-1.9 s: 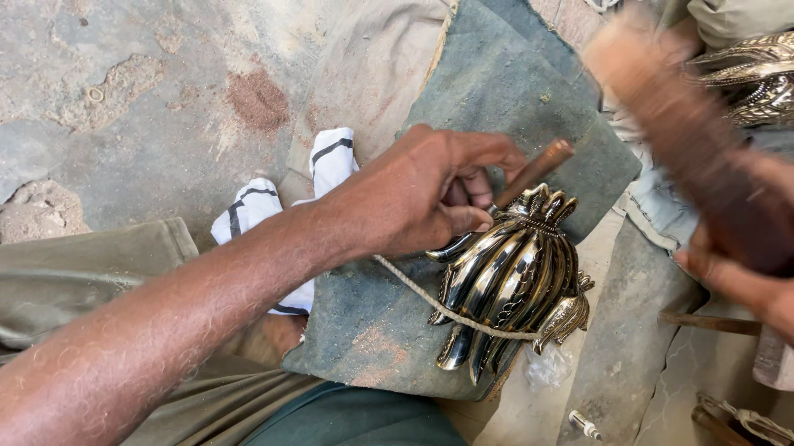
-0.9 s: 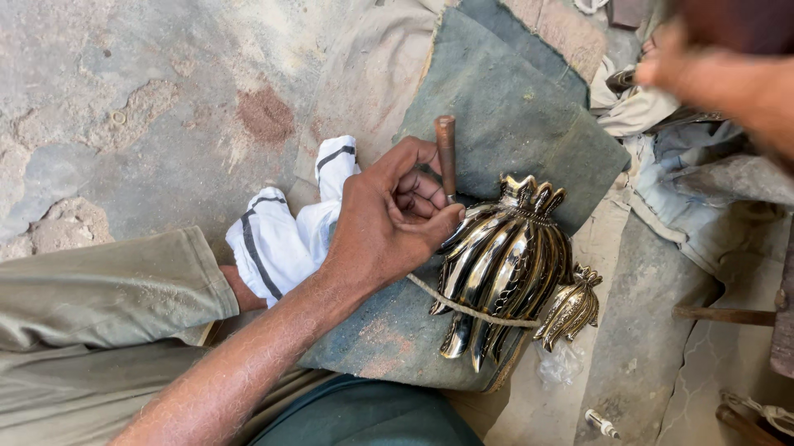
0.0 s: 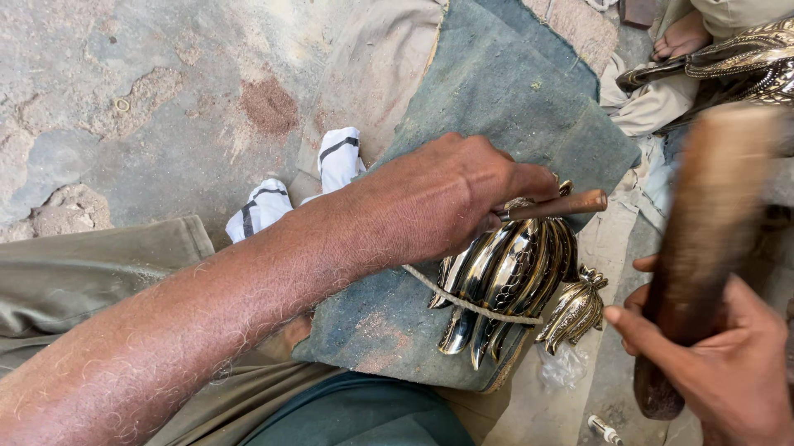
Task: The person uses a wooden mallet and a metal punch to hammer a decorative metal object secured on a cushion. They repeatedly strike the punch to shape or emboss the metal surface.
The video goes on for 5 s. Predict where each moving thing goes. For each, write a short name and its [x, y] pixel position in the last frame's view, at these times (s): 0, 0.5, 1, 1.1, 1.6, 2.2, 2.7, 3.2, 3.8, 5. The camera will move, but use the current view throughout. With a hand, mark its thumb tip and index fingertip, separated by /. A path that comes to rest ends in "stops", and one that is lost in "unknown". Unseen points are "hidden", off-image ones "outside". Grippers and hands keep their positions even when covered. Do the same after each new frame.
wooden mallet: [701, 254] [621, 321] [683, 321] [702, 330] [735, 304] [762, 347] outside [756, 61] [647, 88] [599, 314]
metal punch: [552, 207] [555, 249] [549, 199] [543, 195] [552, 208] [548, 186] [528, 164] [484, 136] [453, 143] [534, 236]
left hand: [509, 217]/[548, 189] [536, 222]/[567, 221] [499, 220]/[543, 193] [495, 218]/[527, 198] [489, 227]/[541, 199] [496, 208]/[533, 186] [482, 204]/[516, 168] [463, 193]/[476, 150] [449, 199]/[443, 162] [516, 216]/[554, 213]
right hand: [620, 310]/[651, 269] [568, 350]/[589, 339] [602, 348]/[627, 318] [625, 353]/[664, 309] [639, 331]/[679, 310] [715, 359]/[730, 310] [720, 254]/[742, 246] [681, 159]/[685, 105] [693, 138]/[694, 66] [554, 346]/[576, 326]

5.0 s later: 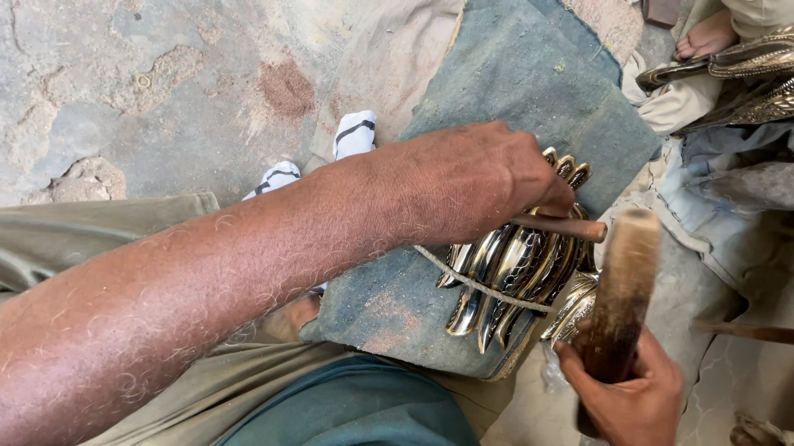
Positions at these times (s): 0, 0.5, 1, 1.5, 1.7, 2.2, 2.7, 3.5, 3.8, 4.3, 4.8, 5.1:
wooden mallet: [617, 316] [611, 337] [658, 298] [660, 269] [747, 287] [771, 184] [694, 218] [607, 306] [654, 350] [750, 214] [671, 36] outside
metal punch: [556, 225] [548, 243] [548, 204] [541, 199] [534, 178] [499, 148] [524, 176] [544, 227] [542, 199] [468, 118] [475, 113] [468, 114]
left hand: [538, 205]/[576, 203] [554, 239]/[579, 222] [496, 214]/[553, 190] [485, 202]/[529, 192] [477, 201]/[528, 171] [469, 194]/[489, 148] [487, 195]/[539, 160] [546, 217]/[530, 211] [496, 201]/[539, 204] [463, 168]/[469, 126] [464, 168]/[477, 120] [463, 172]/[462, 138]
right hand: [569, 348]/[592, 328] [548, 354]/[571, 344] [581, 347]/[617, 315] [616, 332]/[641, 317] [646, 297]/[665, 302] [674, 274]/[701, 247] [638, 308]/[663, 285] [558, 342]/[579, 327] [547, 344]/[569, 339] [654, 260]/[696, 216] [695, 138]/[689, 71] [694, 102]/[687, 60]

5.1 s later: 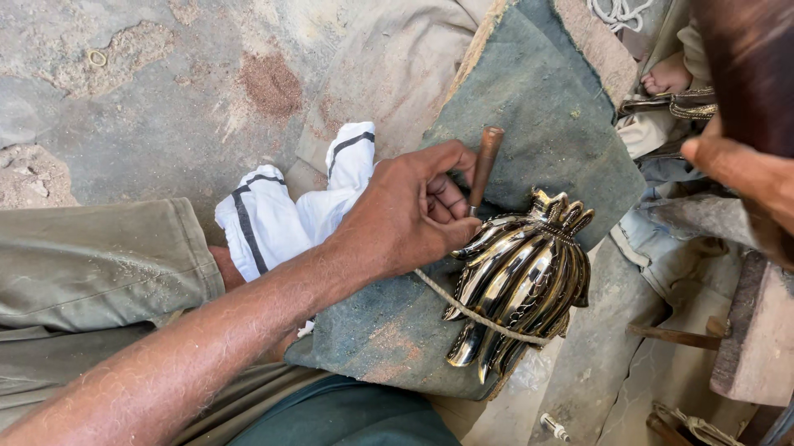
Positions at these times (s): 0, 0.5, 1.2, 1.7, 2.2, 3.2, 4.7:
wooden mallet: [751, 81] [737, 65] [722, 182] [635, 306] [509, 331] [522, 330] [733, 306]
metal punch: [483, 171] [460, 172] [498, 198] [533, 175] [545, 182] [569, 183] [597, 235]
left hand: [473, 228]/[474, 194] [469, 225]/[458, 187] [472, 240]/[501, 197] [506, 218]/[519, 194] [531, 238]/[545, 206] [538, 230]/[562, 197] [541, 248]/[589, 223]
right hand: [677, 170]/[673, 128] [672, 148]/[661, 119] [657, 263]/[706, 208] [581, 326]/[601, 305] [489, 341]/[496, 332] [504, 334]/[509, 326] [675, 331]/[705, 302]

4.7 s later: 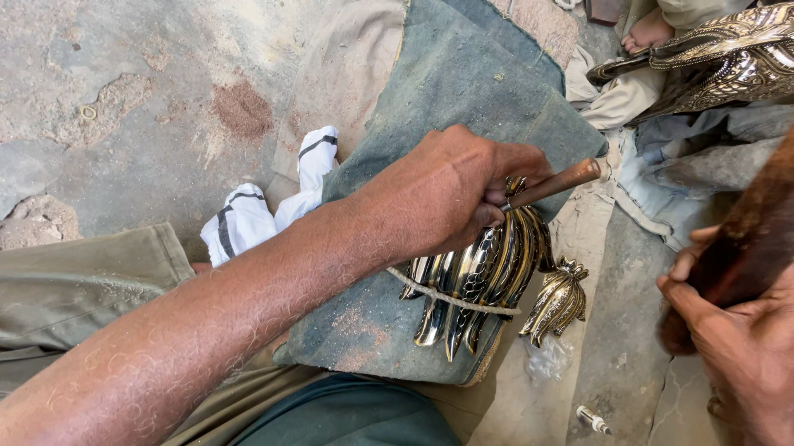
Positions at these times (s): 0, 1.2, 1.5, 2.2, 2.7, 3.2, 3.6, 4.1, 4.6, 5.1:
wooden mallet: [738, 248] [676, 98] [659, 115] [680, 262] [737, 296] [671, 160] [694, 98] [777, 45] [724, 302] [653, 273]
metal punch: [552, 186] [492, 153] [487, 157] [546, 207] [546, 207] [525, 182] [494, 163] [462, 160] [534, 193] [545, 218]
left hand: [499, 209]/[541, 175] [481, 207]/[485, 157] [476, 204]/[481, 161] [509, 216]/[538, 199] [497, 226]/[530, 197] [482, 222]/[516, 169] [478, 214]/[490, 159] [469, 210]/[456, 175] [502, 222]/[528, 181] [503, 220]/[541, 203]
right hand: [679, 285]/[705, 248] [709, 172]/[709, 157] [734, 192]/[737, 152] [630, 331]/[648, 301] [649, 310]/[684, 298] [692, 249]/[714, 218] [680, 173]/[691, 161] [685, 136]/[698, 112] [742, 249]/[751, 225] [612, 328]/[628, 304]

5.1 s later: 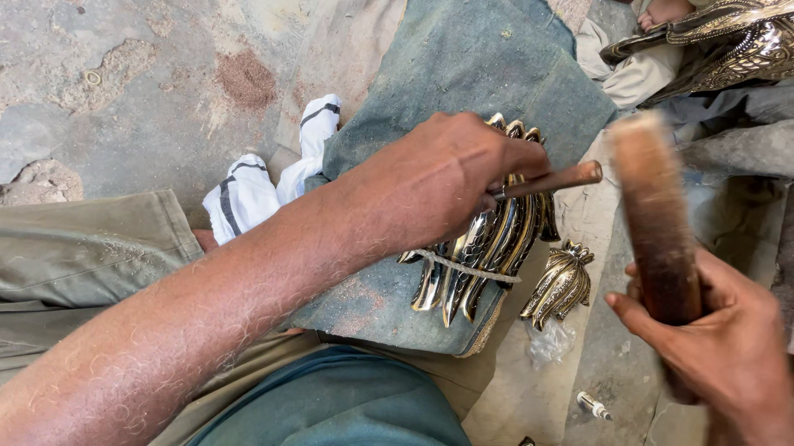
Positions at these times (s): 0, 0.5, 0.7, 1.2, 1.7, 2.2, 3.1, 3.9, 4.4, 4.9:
wooden mallet: [661, 248] [666, 323] [639, 319] [698, 219] [669, 165] [639, 100] [703, 278] [670, 316] [658, 350] [743, 242]
metal punch: [550, 182] [547, 230] [537, 227] [519, 146] [516, 145] [477, 139] [513, 153] [548, 226] [550, 188] [517, 171]
left hand: [507, 185]/[547, 167] [514, 197]/[547, 208] [515, 219]/[508, 225] [482, 186]/[520, 126] [472, 185]/[511, 135] [464, 195]/[477, 127] [468, 193]/[506, 142] [535, 204]/[560, 207] [494, 181]/[545, 175] [470, 205]/[515, 160]
right hand: [618, 304]/[635, 279] [578, 322]/[593, 321] [561, 322]/[583, 317] [629, 298]/[666, 255] [687, 250]/[708, 209] [667, 183]/[665, 128] [687, 215]/[711, 200] [584, 313]/[594, 321] [582, 325]/[595, 332] [650, 283]/[676, 261]

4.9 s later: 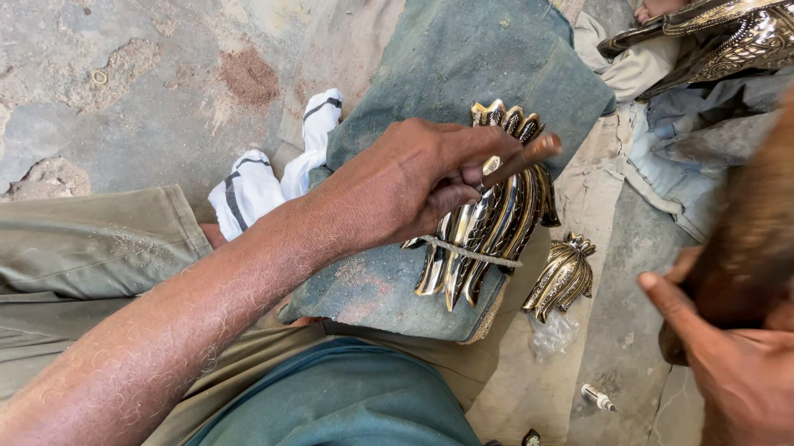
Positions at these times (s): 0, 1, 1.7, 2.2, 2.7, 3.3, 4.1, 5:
wooden mallet: [744, 235] [647, 94] [743, 225] [697, 190] [665, 293] [569, 329] [673, 188] [769, 43]
metal punch: [519, 164] [467, 137] [493, 149] [536, 162] [542, 205] [513, 252] [492, 174] [425, 154]
left hand: [473, 198]/[517, 153] [460, 192]/[465, 133] [469, 190]/[491, 140] [495, 193]/[535, 145] [502, 193]/[537, 186] [500, 231]/[532, 231] [463, 203]/[504, 156] [438, 195]/[424, 149]
right hand: [652, 278]/[678, 256] [691, 186]/[679, 154] [713, 212]/[719, 153] [627, 260]/[654, 232] [588, 311]/[606, 302] [530, 329]/[565, 333] [650, 268]/[640, 263] [658, 112]/[646, 99]

